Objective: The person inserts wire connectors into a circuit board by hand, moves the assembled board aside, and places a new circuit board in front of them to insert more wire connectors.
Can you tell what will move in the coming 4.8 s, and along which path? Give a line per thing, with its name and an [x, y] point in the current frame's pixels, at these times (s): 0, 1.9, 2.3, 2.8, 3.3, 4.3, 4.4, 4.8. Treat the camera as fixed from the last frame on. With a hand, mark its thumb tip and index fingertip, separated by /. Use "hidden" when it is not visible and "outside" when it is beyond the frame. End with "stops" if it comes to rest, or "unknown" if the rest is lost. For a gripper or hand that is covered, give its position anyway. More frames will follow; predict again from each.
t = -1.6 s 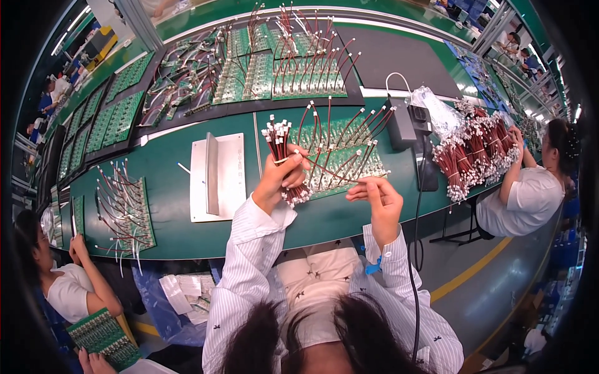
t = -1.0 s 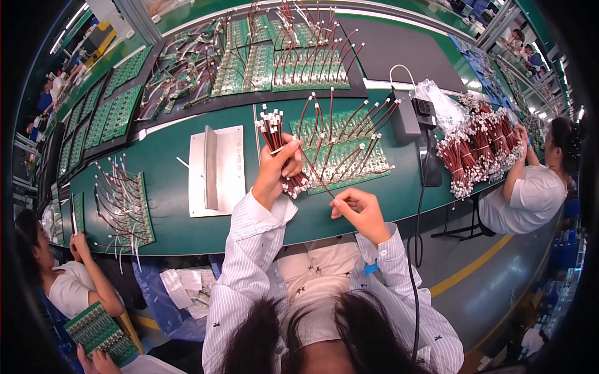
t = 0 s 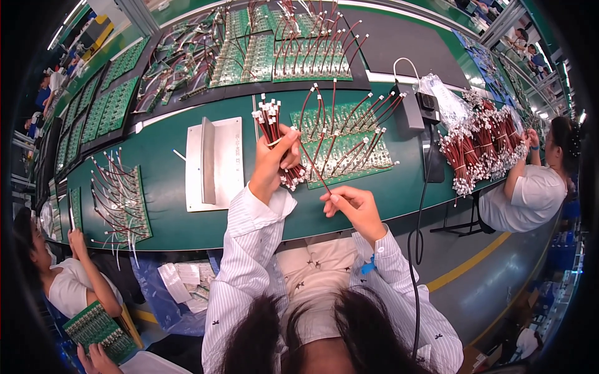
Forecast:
bundle of red wires with white connectors: [277, 146] [277, 144] [277, 144] [276, 143] [295, 152] [313, 162] stops
single red wire with white connectors: [314, 168] [394, 144] [390, 144] [382, 158] [394, 142] stops
right hand: [334, 197]/[324, 199] [383, 165]/[384, 162] [383, 165]/[385, 162] [379, 167]/[382, 164] [388, 165]/[389, 162] [387, 135]/[385, 129] [390, 136]/[388, 130] [398, 144]/[394, 138]

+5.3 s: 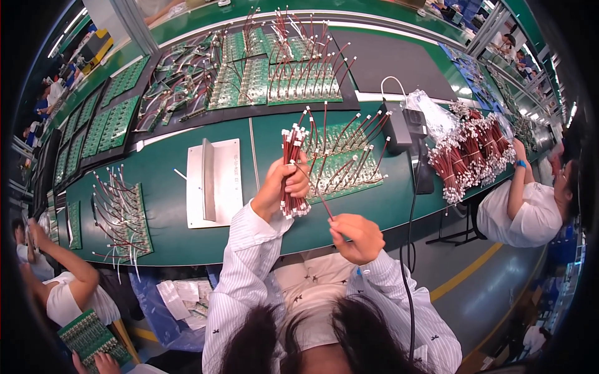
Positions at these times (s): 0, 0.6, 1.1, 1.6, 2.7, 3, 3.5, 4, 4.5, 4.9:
bundle of red wires with white connectors: [293, 172] [284, 167] [280, 167] [284, 166] [280, 167] [280, 166] [281, 166] [282, 167] [273, 174] [285, 189]
single red wire with white connectors: [317, 192] [310, 191] [307, 192] [308, 194] [401, 170] [398, 168] [398, 171] hidden hidden hidden
left hand: [295, 166]/[304, 161] [290, 156]/[294, 156] [291, 155]/[287, 156] [295, 155]/[290, 156] [285, 151]/[292, 157] [284, 151]/[290, 157] unknown
right hand: [338, 223]/[340, 220] [328, 213]/[326, 207] [321, 216]/[312, 223] [320, 207]/[308, 216] [382, 178]/[383, 175] [380, 179]/[382, 177] [380, 181]/[383, 180] [383, 180]/[383, 178] [387, 173]/[386, 171] [392, 173]/[386, 162]

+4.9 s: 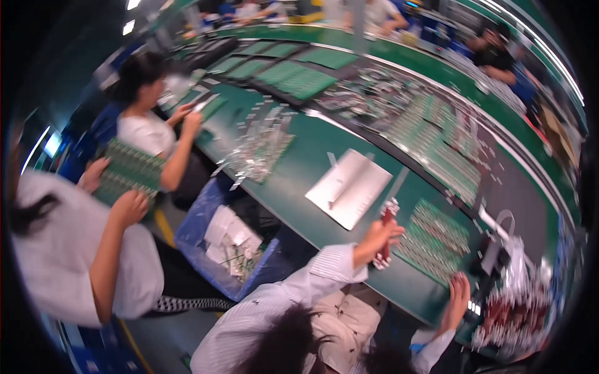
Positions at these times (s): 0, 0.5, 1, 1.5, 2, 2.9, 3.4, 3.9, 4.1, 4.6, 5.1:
bundle of red wires with white connectors: [386, 234] [376, 234] [374, 232] [365, 242] [365, 251] [368, 247] [370, 222] [427, 227] [422, 233] stops
green circuit board with red wires: [433, 240] [430, 253] [444, 250] [527, 207] [507, 165] [487, 155] stops
single red wire with white connectors: hidden [461, 266] [478, 262] hidden hidden hidden hidden hidden hidden hidden hidden
single red wire with white connectors: hidden [464, 280] [483, 274] hidden hidden hidden hidden hidden hidden hidden hidden
left hand: [391, 219]/[393, 223] [384, 218]/[386, 223] [384, 217]/[381, 225] [376, 233]/[373, 241] [371, 243]/[368, 250] [372, 244]/[375, 244] [376, 221]/[383, 210] [398, 165]/[399, 157] [320, 87]/[321, 85] [282, 94]/[281, 98] [296, 88]/[295, 90]
right hand: [458, 283]/[461, 272] [454, 276]/[450, 269] [472, 276]/[470, 272] [527, 235]/[528, 234] [508, 188]/[507, 183] [513, 163]/[510, 162] [390, 238]/[394, 213] [420, 231]/[416, 228] [423, 236]/[420, 233] [419, 240]/[415, 237] [420, 238]/[414, 235]

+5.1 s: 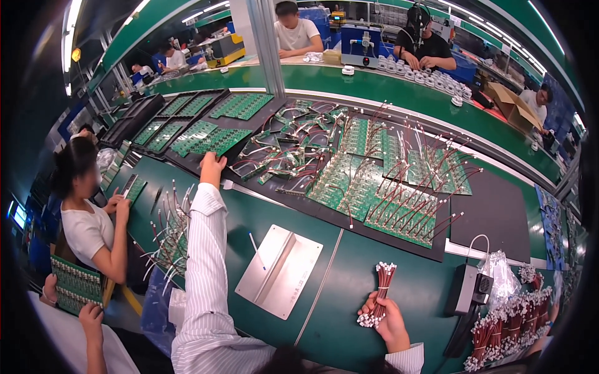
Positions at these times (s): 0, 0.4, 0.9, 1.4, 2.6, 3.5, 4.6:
bundle of red wires with white connectors: [380, 295] [380, 292] [399, 320] [414, 341] [421, 323] [428, 295] [425, 306]
green circuit board without wires: [219, 142] [222, 132] [326, 278] [361, 316] [374, 296] [371, 306] [383, 288]
left hand: [218, 151]/[218, 153] [204, 145]/[205, 143] [256, 270]/[272, 267] [304, 294]/[319, 296] [354, 267]/[354, 266] [322, 327]/[319, 304] [358, 269]/[358, 254]
right hand: [380, 299]/[372, 297] [380, 294]/[372, 293] [376, 328]/[388, 318] [405, 343]/[414, 344] [418, 321]/[415, 327] [429, 292]/[422, 288] [419, 311]/[421, 312]

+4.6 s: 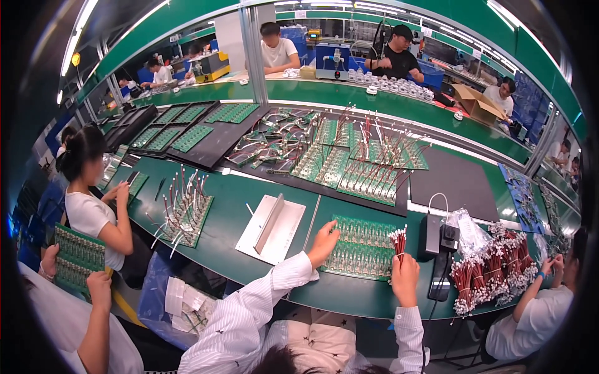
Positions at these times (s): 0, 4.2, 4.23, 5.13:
bundle of red wires with white connectors: [399, 254] [357, 192] [356, 190] [370, 196]
green circuit board without wires: [360, 248] [358, 234] stops
left hand: [336, 232]/[335, 222] [359, 194]/[367, 197] [362, 197]/[369, 197] [374, 211]/[373, 197]
right hand: [394, 259]/[397, 262] [403, 231]/[414, 225] [397, 217]/[409, 210] [387, 194]/[392, 190]

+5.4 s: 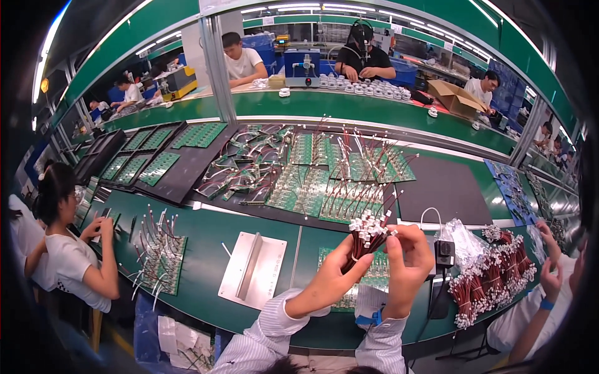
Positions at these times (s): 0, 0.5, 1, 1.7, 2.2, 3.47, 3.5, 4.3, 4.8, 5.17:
bundle of red wires with white connectors: [363, 243] [371, 253] [359, 246] [319, 233] [300, 226] [213, 221] [210, 223] [226, 224] [231, 224] [235, 224]
green circuit board with red wires: [390, 165] [390, 165] [390, 165] [390, 165] [390, 165] [390, 165] [390, 165] [386, 159] [407, 157] [439, 173]
single red wire with white connectors: [377, 240] [407, 248] [405, 237] [361, 255] [337, 263] hidden hidden [224, 177] [229, 177] [232, 177]
left hand: [371, 259]/[372, 237] [378, 268]/[382, 250] [364, 252]/[369, 241] [316, 242]/[333, 224] [293, 236]/[311, 218] [201, 213]/[206, 206] [202, 214]/[206, 207] [215, 216]/[217, 207] unknown
right hand: [389, 239]/[394, 231] [443, 233]/[442, 226] [379, 247]/[379, 244] [354, 252]/[357, 244] [338, 267]/[338, 254] [415, 180]/[412, 179] [411, 180]/[408, 180] [380, 173]/[380, 173] [416, 174]/[419, 172] [449, 191]/[448, 188]

